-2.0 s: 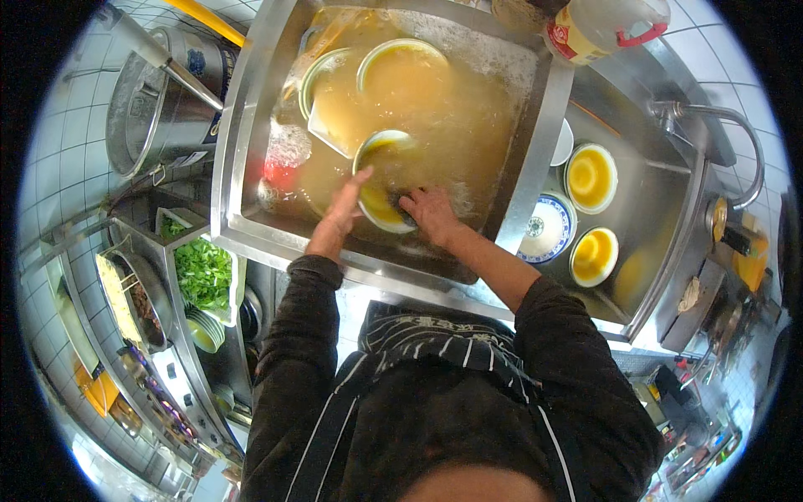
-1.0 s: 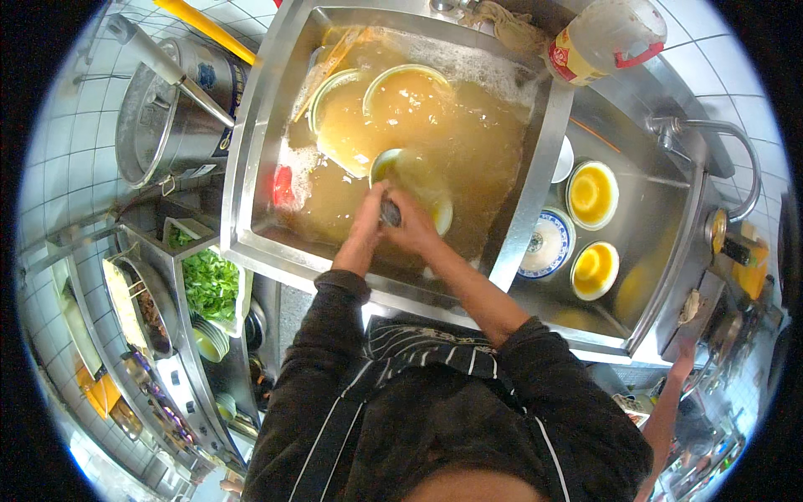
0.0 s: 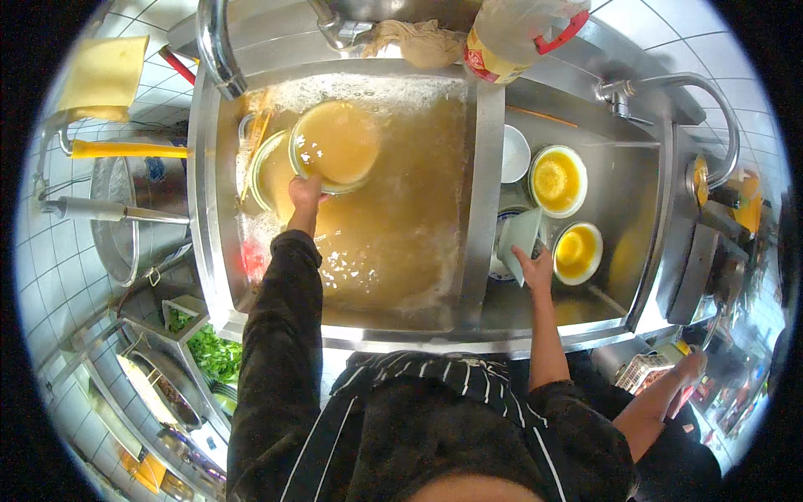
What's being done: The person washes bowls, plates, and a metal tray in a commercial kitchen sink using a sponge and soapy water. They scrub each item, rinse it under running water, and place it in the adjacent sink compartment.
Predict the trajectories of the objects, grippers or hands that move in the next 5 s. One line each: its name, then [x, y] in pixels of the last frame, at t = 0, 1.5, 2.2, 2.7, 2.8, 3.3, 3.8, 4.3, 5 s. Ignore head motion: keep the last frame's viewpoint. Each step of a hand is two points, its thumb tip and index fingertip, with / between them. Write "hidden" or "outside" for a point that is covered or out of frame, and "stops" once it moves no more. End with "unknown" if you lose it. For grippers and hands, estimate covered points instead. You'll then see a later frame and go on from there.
pale green bowl: [335, 147] [354, 252] [357, 254] [361, 243] [355, 246] [571, 237] [512, 227] [514, 243] [514, 243]
pale green bowl: [276, 169] [276, 169] [276, 169] [276, 169] [276, 169] [280, 171] [285, 164] [255, 188] [337, 212]
steel wool scrubber: hidden hidden [369, 266] [357, 268] [380, 247] [452, 247] [506, 246] [519, 238] [377, 252]
left hand: [315, 173]/[311, 180] [343, 245]/[345, 240] [331, 250]/[341, 247] [332, 237]/[342, 236] [324, 234]/[342, 234] [281, 194]/[262, 195] [282, 181]/[275, 174] [243, 212]/[251, 173] [301, 222]/[287, 193]
right hand: [514, 248]/[528, 240] [377, 297]/[369, 273] [380, 284]/[365, 265] [364, 284]/[359, 258] [359, 265]/[365, 244] [586, 261]/[595, 245] [488, 243]/[499, 233] [527, 227]/[528, 222] [376, 275]/[369, 237]

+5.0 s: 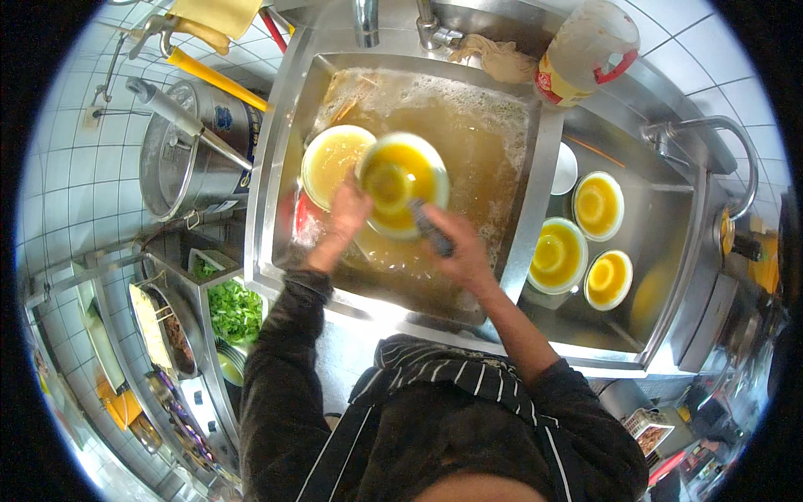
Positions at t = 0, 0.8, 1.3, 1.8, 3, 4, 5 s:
pale green bowl: [403, 186] [398, 228] [414, 224] [418, 222] [428, 218] [548, 251] [548, 251]
large pale green bowl: [338, 167] [338, 167] [338, 167] [338, 167] [338, 167] [388, 187] [391, 238]
steel wool scrubber: [433, 230] [405, 250] [399, 244] [398, 253] [463, 237] [571, 238] [401, 254]
left hand: [365, 190]/[357, 162] [380, 222]/[382, 222] [388, 222]/[397, 225] [389, 217]/[396, 217] [365, 171]/[374, 184] [376, 202]/[366, 199] [369, 230]/[373, 230]
right hand: [426, 251]/[429, 214] [413, 271]/[402, 246] [400, 268]/[397, 247] [403, 265]/[400, 245] [436, 233]/[436, 216] [570, 233]/[574, 228] [408, 278]/[393, 259]

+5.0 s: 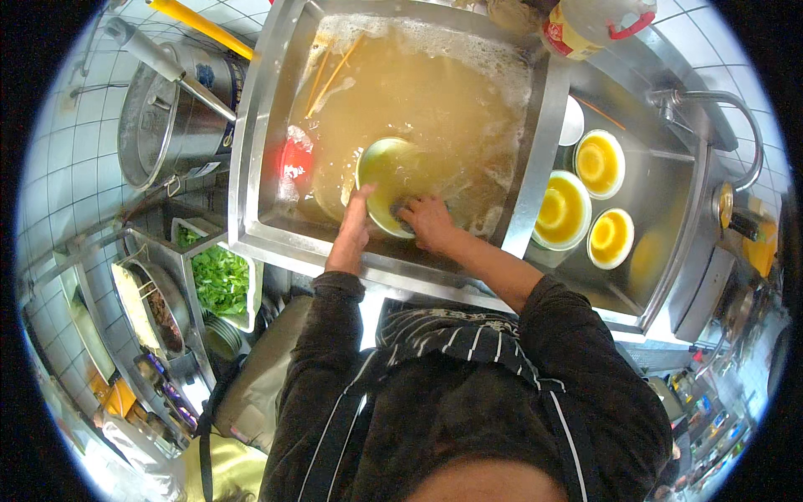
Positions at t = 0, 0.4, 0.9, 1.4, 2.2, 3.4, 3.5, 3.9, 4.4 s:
large pale green bowl: [398, 187] [404, 187] [402, 176] [414, 178] [612, 194] [565, 210] stops
pale green bowl: hidden hidden hidden hidden hidden [377, 149] [378, 142] [383, 120] [425, 187]
pale green bowl: hidden hidden hidden hidden hidden [394, 91] [390, 83] [383, 46] [383, 46]
steel wool scrubber: [401, 211] [415, 210] [400, 208] [392, 200] [626, 261] [559, 206] [557, 199] [458, 181] [420, 210]
left hand: [367, 185]/[371, 186] [373, 179]/[378, 185] [374, 172]/[382, 176] [381, 174]/[385, 173] [333, 189]/[331, 189] [335, 145]/[355, 103] [341, 141]/[365, 100] [343, 134]/[336, 96] [399, 198]/[392, 187]
right hand: [410, 236]/[394, 216] [425, 237]/[406, 215] [408, 222]/[402, 204] [395, 223]/[392, 194] [630, 235]/[632, 218] [561, 201]/[562, 199] [558, 197]/[560, 193] [450, 197]/[459, 156] [427, 239]/[408, 206]

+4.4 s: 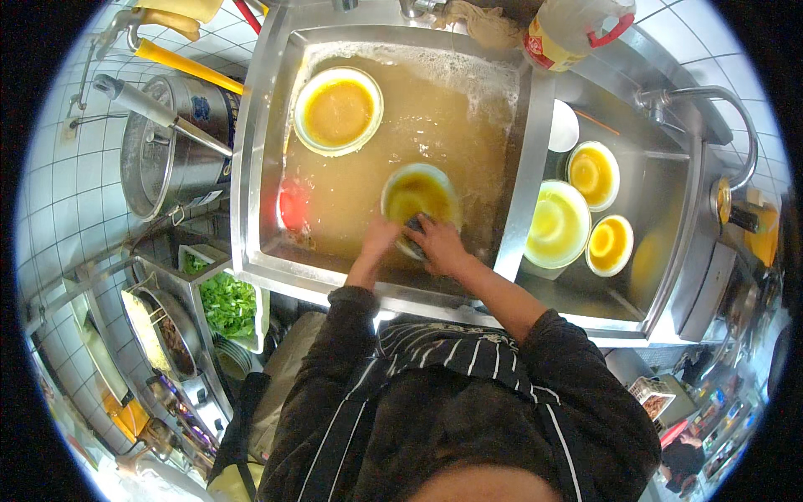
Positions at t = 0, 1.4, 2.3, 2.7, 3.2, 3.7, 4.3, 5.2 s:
pale green bowl: [420, 208] [434, 192] [553, 222] [559, 224] stops
pale green bowl: [338, 110] [338, 110] [362, 114] [367, 126] [421, 215] [406, 209] [419, 205] [576, 216]
steel wool scrubber: [415, 231] [479, 204] [540, 237] [513, 202] [424, 226] [417, 225] [395, 226] [580, 254]
left hand: [395, 221]/[388, 209] [356, 153]/[358, 167] [339, 147]/[314, 132] [328, 162]/[329, 123] [387, 222]/[376, 203] [378, 204]/[380, 205] [386, 193]/[393, 199] [357, 189]/[352, 180]
right hand: [424, 259]/[403, 228] [447, 220]/[449, 197] [529, 240]/[543, 231] [505, 213]/[516, 185] [432, 257]/[416, 233] [422, 251]/[409, 228] [399, 248]/[395, 218] [553, 242]/[569, 232]

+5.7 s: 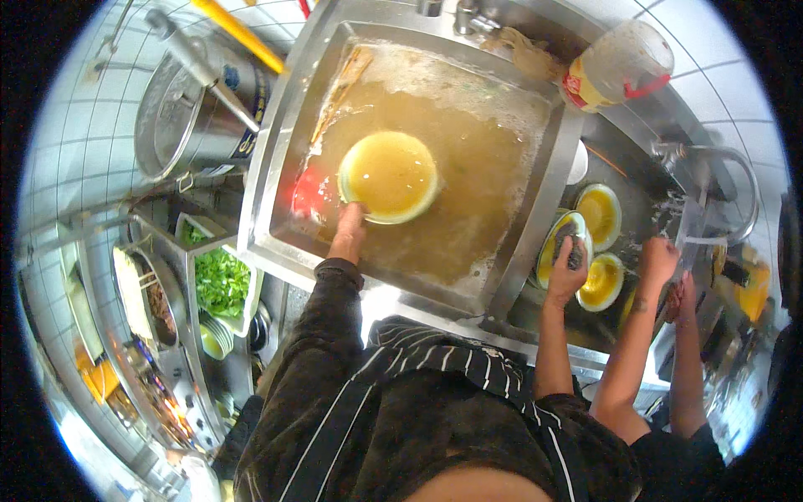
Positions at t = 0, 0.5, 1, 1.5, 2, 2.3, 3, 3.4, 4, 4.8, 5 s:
large pale green bowl: [389, 177] [432, 218] [418, 221] [411, 195] [406, 199] [416, 198] [423, 203] [390, 183] [412, 199] [391, 173] [390, 177]
steel wool scrubber: [568, 246] [439, 255] [410, 229] [399, 227] [414, 225] [400, 223] [458, 212] [478, 203] [421, 144] [435, 199] [454, 190]
left hand: [364, 205]/[361, 197] [420, 216]/[418, 216] [395, 211]/[397, 201] [389, 194]/[384, 192] [383, 193]/[387, 197] [390, 190]/[396, 194] [366, 180]/[379, 191] [360, 192]/[361, 175] [394, 238]/[401, 209] [395, 201]/[393, 183] [366, 189]/[375, 175]
right hand: [565, 239]/[575, 237] [439, 261]/[433, 233] [398, 247]/[400, 218] [407, 244]/[396, 222] [419, 242]/[409, 223] [409, 238]/[403, 215] [430, 225]/[431, 207] [470, 191]/[476, 191] [412, 156]/[414, 149] [431, 192]/[436, 180] [437, 182]/[446, 176]

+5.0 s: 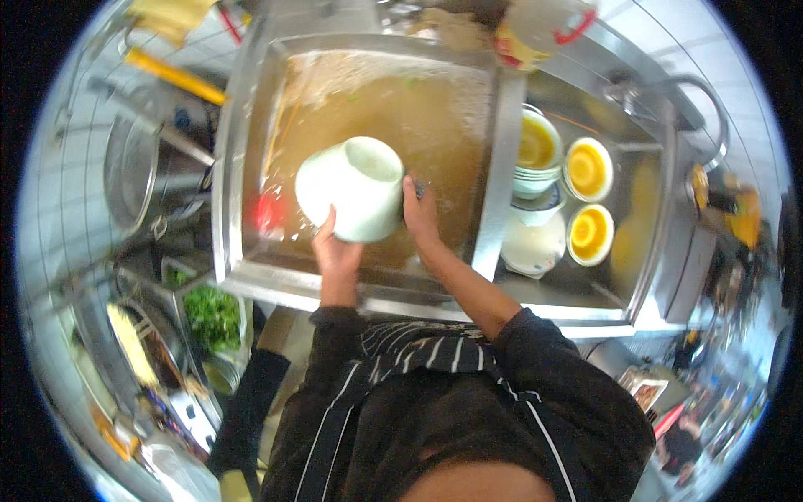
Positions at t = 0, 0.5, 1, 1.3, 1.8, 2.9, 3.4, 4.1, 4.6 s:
large pale green bowl: [351, 190] [532, 193] [547, 138] stops
steel wool scrubber: [418, 191] [487, 170] [548, 154] [511, 132] [488, 132] [318, 26] stops
round white plate: hidden hidden hidden hidden hidden [362, 208] [344, 211] [344, 221] [371, 236]
beige dishcloth: [454, 28] [454, 28] [454, 28] [454, 28] [454, 28] [454, 28] [437, 26] [400, 202] [380, 183]
left hand: [329, 206]/[338, 189] [408, 180]/[426, 178] [340, 193]/[343, 194] [352, 200]/[347, 199] [376, 204]/[374, 192] [344, 230]/[323, 213] [324, 233]/[309, 221] [331, 248]/[321, 231] [337, 258]/[330, 235]
right hand: [399, 185]/[408, 178] [572, 221]/[565, 200] [531, 150]/[545, 146] [508, 131]/[518, 122] [488, 135]/[494, 122] [343, 38]/[317, 24] [440, 40]/[450, 22] [399, 212]/[397, 196] [367, 208]/[366, 190]

